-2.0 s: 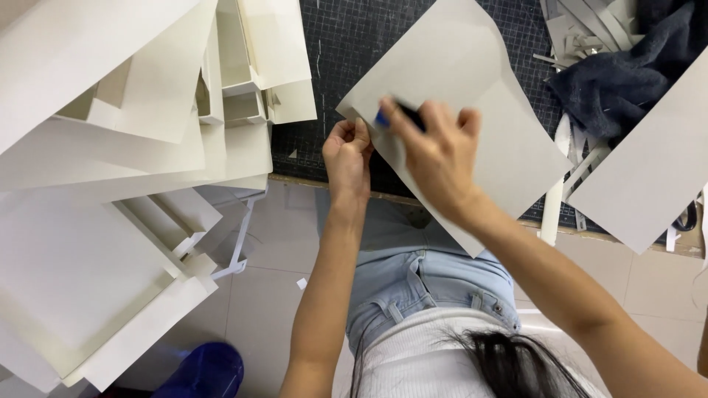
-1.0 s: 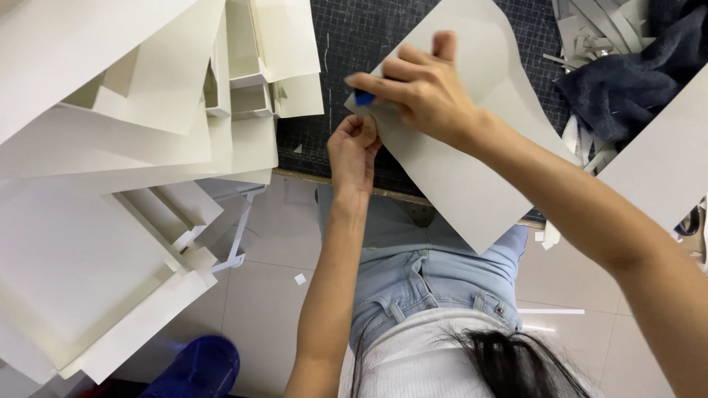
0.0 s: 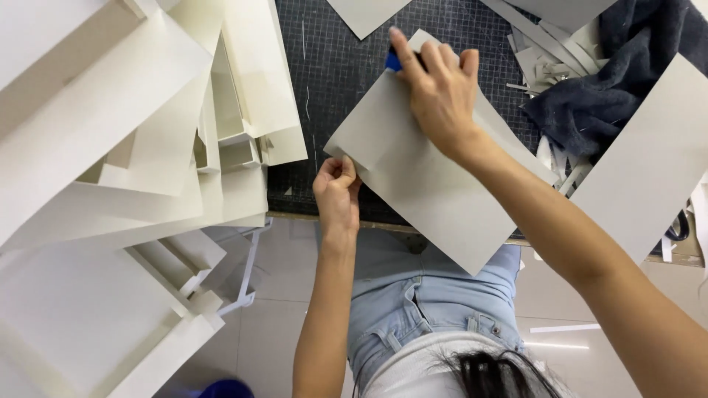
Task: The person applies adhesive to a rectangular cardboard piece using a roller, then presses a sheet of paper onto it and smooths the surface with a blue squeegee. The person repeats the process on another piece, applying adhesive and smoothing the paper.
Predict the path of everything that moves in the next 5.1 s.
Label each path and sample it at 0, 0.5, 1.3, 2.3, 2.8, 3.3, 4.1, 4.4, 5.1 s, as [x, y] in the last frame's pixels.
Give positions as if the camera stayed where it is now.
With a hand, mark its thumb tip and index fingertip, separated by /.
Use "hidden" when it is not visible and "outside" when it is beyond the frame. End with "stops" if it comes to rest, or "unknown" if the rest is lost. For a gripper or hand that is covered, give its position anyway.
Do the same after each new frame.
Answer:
blue squeegee: [403, 60] [422, 56] [474, 87] [481, 181] [455, 174] [429, 144] [412, 126] [418, 133] [439, 127]
cardboard piece covered with grey paper sheet: [437, 155] [440, 161] [481, 151] [471, 122] [475, 122] [477, 121] [477, 115] stops
left hand: [348, 163]/[349, 163] [347, 164]/[351, 164] [399, 132]/[387, 105] [412, 163]/[384, 83] [411, 159]/[432, 107] [415, 158]/[427, 85] [411, 149]/[417, 97] stops
right hand: [398, 63]/[394, 29] [428, 57]/[417, 27] [487, 62]/[462, 62] [481, 184]/[464, 169] [460, 172]/[448, 169] [436, 139]/[427, 139] [419, 124]/[407, 119] [419, 129]/[409, 124] [438, 119]/[429, 117]

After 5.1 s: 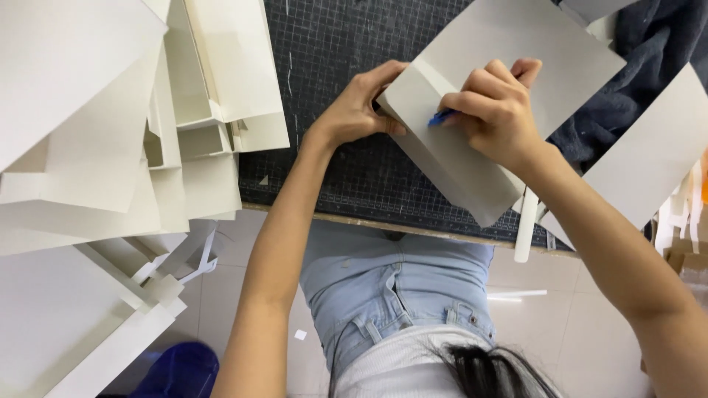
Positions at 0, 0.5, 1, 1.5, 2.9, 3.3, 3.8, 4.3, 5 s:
blue squeegee: [445, 116] [423, 69] [424, 51] [463, 108] [421, 108] [417, 119] [427, 145] [529, 149] [543, 98]
cardboard piece covered with grey paper sheet: [492, 99] [494, 98] [489, 88] [471, 73] [469, 78] [471, 80] [474, 78] [474, 82] [446, 81]
left hand: [405, 135]/[424, 74] [408, 139]/[424, 75] [411, 138]/[416, 76] [407, 146]/[400, 114] [399, 117]/[405, 117] [398, 116]/[404, 114] [397, 116]/[404, 115] [461, 145]/[446, 93] [459, 172]/[445, 122]
right hand: [444, 106]/[435, 102] [431, 63]/[422, 65] [421, 47]/[420, 38] [441, 107]/[460, 73] [413, 111]/[416, 94] [408, 121]/[411, 105] [430, 142]/[430, 128] [532, 152]/[539, 137] [527, 100]/[566, 64]

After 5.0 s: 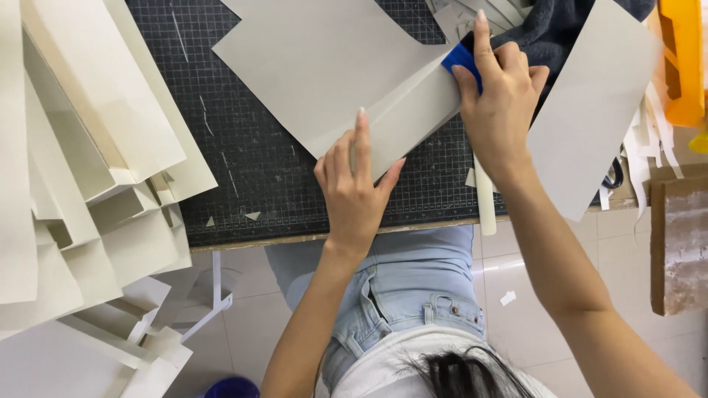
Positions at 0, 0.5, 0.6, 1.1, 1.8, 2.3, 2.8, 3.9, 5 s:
blue squeegee: [465, 61] [462, 58] [422, 79] [440, 84] [391, 118] [413, 108] [393, 160] [431, 125] [470, 86]
cardboard piece covered with grey paper sheet: [354, 75] [353, 88] [352, 86] [342, 94] [355, 96] [349, 106] [354, 105] [357, 99] [350, 93]
left hand: [401, 160]/[362, 119] [400, 164]/[347, 123] [400, 165]/[347, 122] [402, 162]/[341, 124] [394, 173]/[331, 130] [394, 176]/[312, 135] [394, 176]/[312, 139] [389, 176]/[320, 138] [437, 132]/[446, 84]
right hand: [452, 66]/[473, 20] [446, 66]/[465, 18] [426, 86]/[441, 39] [422, 93]/[438, 51] [395, 123]/[406, 83] [394, 120]/[408, 81] [402, 154]/[410, 119] [446, 125]/[461, 87] [471, 90]/[469, 79]

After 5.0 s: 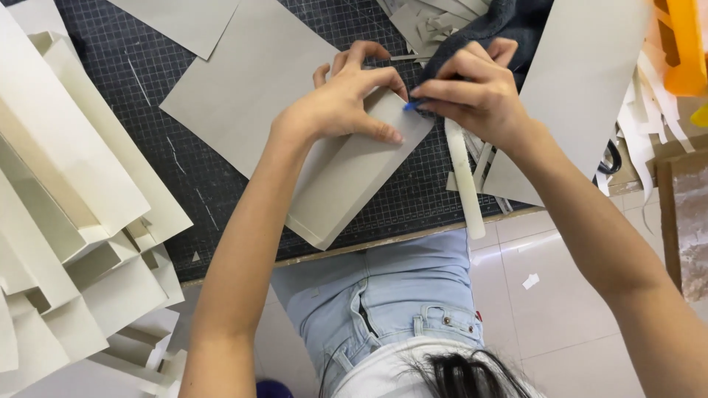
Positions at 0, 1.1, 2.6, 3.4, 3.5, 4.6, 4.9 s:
blue squeegee: [417, 105] [415, 139] [401, 142] [410, 144] [407, 144] [368, 167] [359, 172]
cardboard piece covered with grey paper sheet: [297, 124] [299, 131] [324, 131] [321, 130] [321, 130] [326, 134] [327, 135]
left hand: [391, 153]/[396, 102] [382, 200]/[321, 158] [358, 201]/[303, 168] [357, 204]/[307, 169] [357, 203]/[307, 170] [360, 209]/[310, 171] [360, 212]/[311, 171]
right hand: [419, 108]/[414, 98] [421, 140]/[410, 138] [392, 156]/[371, 155] [398, 161]/[378, 155] [397, 162]/[377, 155] [355, 186]/[338, 179] [347, 191]/[328, 184]

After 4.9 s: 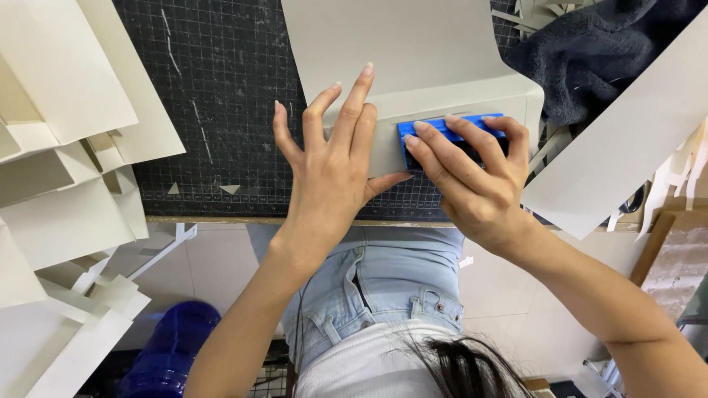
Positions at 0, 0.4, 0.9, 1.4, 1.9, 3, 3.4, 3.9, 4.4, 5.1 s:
blue squeegee: [451, 137] [443, 141] [475, 168] [417, 173] [348, 177] [416, 175] [409, 179] [389, 186] [382, 183] [480, 145]
cardboard piece covered with grey paper sheet: [407, 72] [405, 75] [439, 101] [382, 113] [344, 139] [397, 177] [397, 179] [400, 178] [399, 174] [369, 186]
left hand: [409, 178]/[371, 111] [412, 174]/[373, 113] [362, 167]/[401, 84] [294, 162]/[320, 81] [313, 150]/[214, 101] [362, 204]/[303, 147] [362, 203]/[303, 147] [361, 211]/[304, 149] [361, 205]/[301, 148] [317, 187]/[328, 99]
right hand: [423, 155]/[406, 138] [421, 157]/[399, 140] [448, 194]/[437, 177] [400, 204]/[378, 190] [351, 204]/[350, 164] [396, 188]/[368, 180] [385, 190]/[360, 184] [367, 209]/[341, 192] [368, 200]/[343, 188] [491, 159]/[481, 136]

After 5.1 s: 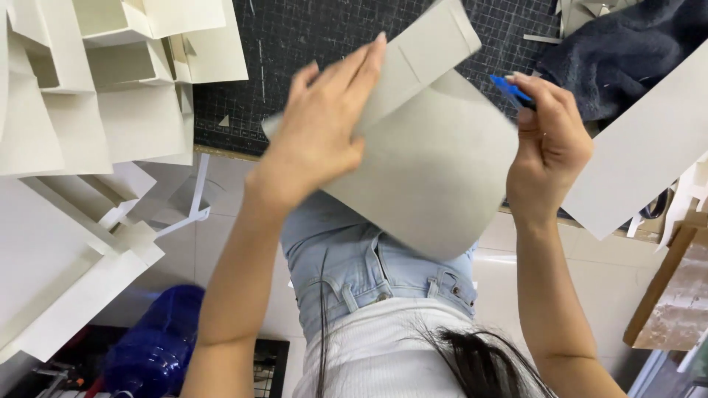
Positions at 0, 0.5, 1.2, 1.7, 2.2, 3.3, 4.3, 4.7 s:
blue squeegee: [513, 92] [491, 117] [485, 119] [475, 116] [446, 108] [511, 87] [509, 139] [502, 133]
cardboard piece covered with grey paper sheet: [404, 133] [377, 135] [388, 141] [385, 137] [383, 138] [362, 124] [375, 102] [374, 97]
left hand: [353, 135]/[380, 39] [363, 96]/[378, 14] [374, 126]/[358, 26] [372, 123]/[364, 40] [368, 117]/[368, 42] [381, 51]/[427, 24] [453, 198]/[413, 111] [453, 196]/[418, 106]
right hand: [521, 109]/[516, 79] [474, 127]/[455, 104] [455, 135]/[445, 101] [452, 129]/[435, 98] [425, 119]/[407, 88] [528, 103]/[514, 71] [482, 144]/[470, 121] [476, 137]/[462, 115]

